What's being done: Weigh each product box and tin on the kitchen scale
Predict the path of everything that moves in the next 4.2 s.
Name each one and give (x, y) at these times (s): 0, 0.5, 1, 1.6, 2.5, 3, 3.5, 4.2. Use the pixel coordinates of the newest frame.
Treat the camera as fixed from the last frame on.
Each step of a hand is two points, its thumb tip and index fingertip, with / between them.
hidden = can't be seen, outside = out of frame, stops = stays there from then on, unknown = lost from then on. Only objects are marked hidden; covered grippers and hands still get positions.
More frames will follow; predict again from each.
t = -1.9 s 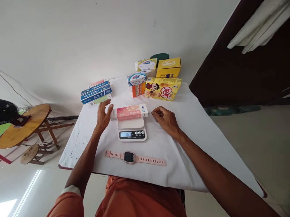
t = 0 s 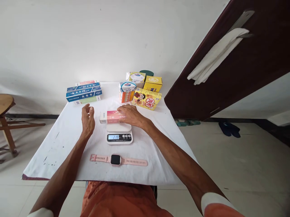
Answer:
pink toothpaste box: (116, 116) (141, 108) (146, 110) (149, 111) stops
blue toothpaste box: (84, 95) (84, 95) (84, 95) (84, 95) (85, 99) (117, 119) (117, 119) (112, 120)
left hand: (91, 107)/(90, 105) (92, 108)/(91, 105) (94, 109)/(96, 108) (86, 98)/(83, 95) (84, 105)/(79, 100) (111, 125)/(110, 116) (84, 108)/(88, 106) (80, 110)/(87, 110)
right hand: (118, 121)/(117, 113) (141, 113)/(142, 105) (147, 113)/(146, 112) (136, 124)/(137, 127) (137, 123)/(137, 125) (144, 118)/(142, 122) (146, 115)/(142, 122) (118, 126)/(119, 111)

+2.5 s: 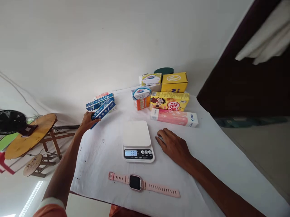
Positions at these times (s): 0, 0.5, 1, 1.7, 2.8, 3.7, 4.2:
blue toothpaste box: (101, 113) (133, 133) (132, 133) (126, 136) (174, 115) (182, 116) (182, 116)
left hand: (101, 119)/(96, 114) (126, 141)/(125, 130) (97, 125)/(103, 121) (95, 127)/(103, 124) (94, 127)/(102, 125) (103, 116)/(102, 112) (109, 115)/(104, 110)
right hand: (158, 136)/(159, 139) (166, 131)/(165, 135) (168, 128)/(164, 135) (133, 143)/(132, 126) (175, 116)/(175, 107) (160, 142)/(163, 145) (162, 141)/(163, 144)

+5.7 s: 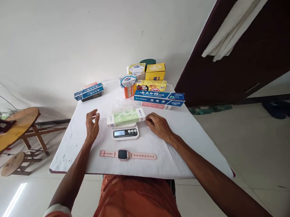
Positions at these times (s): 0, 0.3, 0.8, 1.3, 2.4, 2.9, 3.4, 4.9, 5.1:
green toothpaste box: (126, 117) (126, 117) (128, 114) (158, 89) stops
blue toothpaste box: (89, 91) (89, 91) (89, 91) (89, 91) (91, 90) (89, 97) (120, 114) (123, 116) (123, 116)
left hand: (97, 112)/(97, 110) (102, 114)/(99, 109) (124, 120)/(124, 110) (151, 94)/(155, 84) (91, 97)/(88, 90) (89, 101)/(85, 96) (115, 120)/(115, 111) (91, 112)/(101, 110) (92, 112)/(101, 110)

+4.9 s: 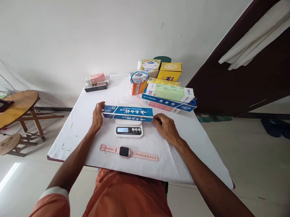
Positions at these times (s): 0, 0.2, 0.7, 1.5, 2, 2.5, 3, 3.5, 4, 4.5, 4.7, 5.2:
blue toothpaste box: (128, 113) (128, 113) (128, 113) (125, 112) (169, 112) (168, 117) (172, 118) stops
pink toothpaste box: (97, 78) (97, 78) (97, 78) (97, 78) (97, 78) (97, 78) (97, 78) (97, 78) (97, 79) (100, 80) (100, 82) (98, 91)
left hand: (97, 104)/(106, 103) (98, 104)/(106, 104) (98, 104)/(105, 104) (94, 103)/(103, 102) (94, 104)/(103, 103) (94, 104)/(103, 103) (103, 104)/(104, 103) (102, 85)/(93, 72) (104, 78)/(98, 79) (103, 87)/(97, 81) (102, 92)/(97, 84) (101, 98)/(95, 93)
right hand: (154, 120)/(152, 121) (154, 120)/(152, 121) (155, 119)/(153, 121) (123, 118)/(123, 109) (169, 120)/(173, 106) (164, 119)/(165, 111) (159, 121)/(160, 122) (156, 126)/(157, 125) (159, 126)/(157, 125) (161, 124)/(156, 124) (159, 123)/(156, 124) (157, 123)/(156, 124)

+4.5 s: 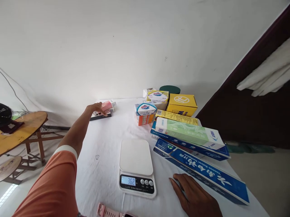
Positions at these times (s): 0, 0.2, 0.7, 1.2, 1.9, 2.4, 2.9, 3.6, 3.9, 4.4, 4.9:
pink toothpaste box: (105, 107) (105, 109) (101, 121) (107, 129) (131, 156) (131, 156) (130, 154) (187, 157) (191, 161) (191, 157) (191, 157)
left hand: (107, 116)/(102, 107) (105, 121)/(102, 111) (103, 130)/(98, 122) (105, 136)/(102, 129) (109, 147)/(110, 138) (100, 146)/(103, 141) (98, 146)/(101, 141) (98, 146)/(101, 142) (99, 146)/(100, 142) (101, 137)/(99, 129) unknown
right hand: (180, 183)/(172, 177) (176, 181)/(172, 177) (174, 179)/(172, 178) (172, 181)/(173, 183) (172, 180)/(173, 184) (168, 184)/(167, 181) (135, 163)/(135, 152) (197, 170)/(198, 157) (182, 181)/(185, 177) (168, 194)/(175, 202) (170, 190)/(174, 197)

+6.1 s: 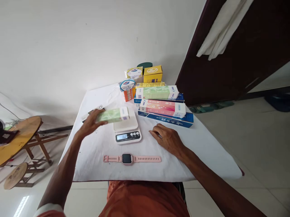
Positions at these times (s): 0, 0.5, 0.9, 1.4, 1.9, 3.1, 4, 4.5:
green toothpaste box: (111, 115) (121, 121) (121, 121) (123, 120) (160, 99) stops
black and white R&O box: (92, 113) (92, 113) (92, 113) (92, 113) (92, 113) (91, 117) (125, 121) (126, 120)
left hand: (106, 121)/(105, 112) (109, 122)/(107, 114) (103, 119)/(102, 116) (122, 126)/(122, 115) (157, 106)/(156, 94) (92, 121)/(89, 117) (114, 120)/(111, 112) (123, 125)/(123, 115)

